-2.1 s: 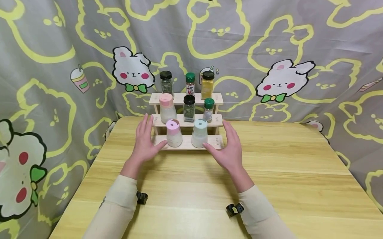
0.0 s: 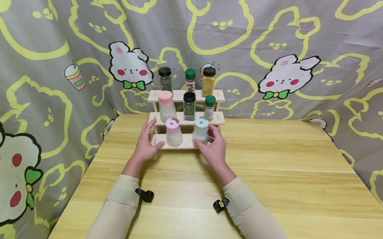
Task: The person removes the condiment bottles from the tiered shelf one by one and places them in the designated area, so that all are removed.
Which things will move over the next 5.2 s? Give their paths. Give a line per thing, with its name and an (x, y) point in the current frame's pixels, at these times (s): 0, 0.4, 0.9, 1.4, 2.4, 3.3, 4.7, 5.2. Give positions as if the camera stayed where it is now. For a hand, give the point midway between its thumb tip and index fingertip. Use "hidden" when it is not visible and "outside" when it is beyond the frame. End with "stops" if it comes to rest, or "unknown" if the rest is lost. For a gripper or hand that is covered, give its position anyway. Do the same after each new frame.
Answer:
glass shaker with light blue lid: (201, 131) (201, 131) (201, 131) (202, 132) (208, 134) (227, 136) (245, 129) (244, 124)
right hand: (200, 133) (200, 132) (200, 133) (201, 133) (208, 136) (227, 139) (245, 130) (244, 124)

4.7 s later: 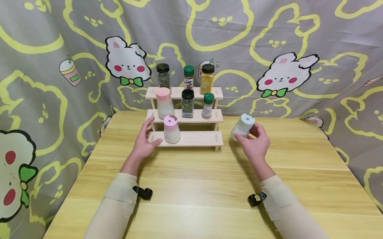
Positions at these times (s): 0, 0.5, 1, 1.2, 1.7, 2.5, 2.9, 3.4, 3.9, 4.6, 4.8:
glass shaker with light blue lid: (243, 127) (242, 122) stops
right hand: (244, 128) (242, 122) (243, 120) (243, 119) (243, 118) (243, 120) (243, 120) (244, 122) (245, 124) (240, 128) (237, 129)

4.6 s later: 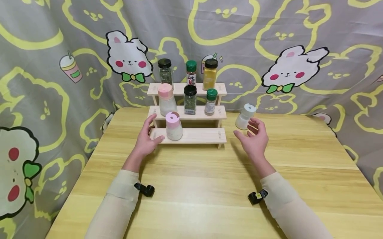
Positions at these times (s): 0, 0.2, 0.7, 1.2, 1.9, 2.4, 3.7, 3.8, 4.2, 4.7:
right hand: (244, 125) (241, 126) (228, 129) (215, 131) (199, 132) (189, 129) (173, 126) stops

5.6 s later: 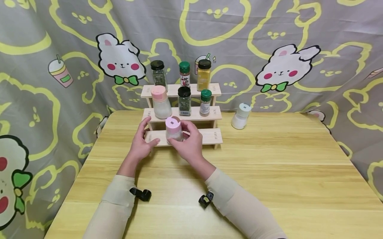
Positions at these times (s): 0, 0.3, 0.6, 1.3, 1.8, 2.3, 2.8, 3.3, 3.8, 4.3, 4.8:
glass shaker with lilac-pink lid: (174, 130) (179, 132) (184, 132) (195, 133) (207, 133) (221, 133) (234, 133) (244, 133) (253, 133) (258, 130) (264, 125)
right hand: (172, 131) (178, 131) (183, 132) (195, 133) (208, 135) (223, 133) (236, 133) (247, 134) (254, 133) (261, 130) (267, 125)

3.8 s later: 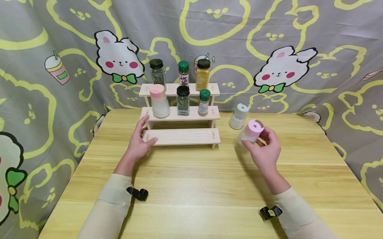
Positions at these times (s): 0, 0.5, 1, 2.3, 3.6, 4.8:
glass shaker with lilac-pink lid: (251, 133) (256, 130) (262, 125) (262, 120) stops
right hand: (252, 133) (259, 130) (264, 125) (265, 119) (265, 119) (267, 124)

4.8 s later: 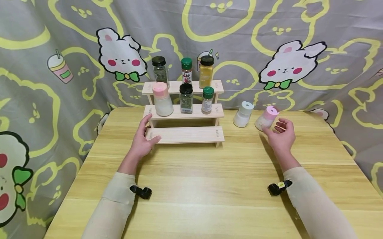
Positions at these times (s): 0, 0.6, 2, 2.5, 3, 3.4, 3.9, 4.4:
right hand: (273, 123) (272, 128) (250, 125) (240, 120) (232, 113) (225, 108) (216, 103) (208, 99)

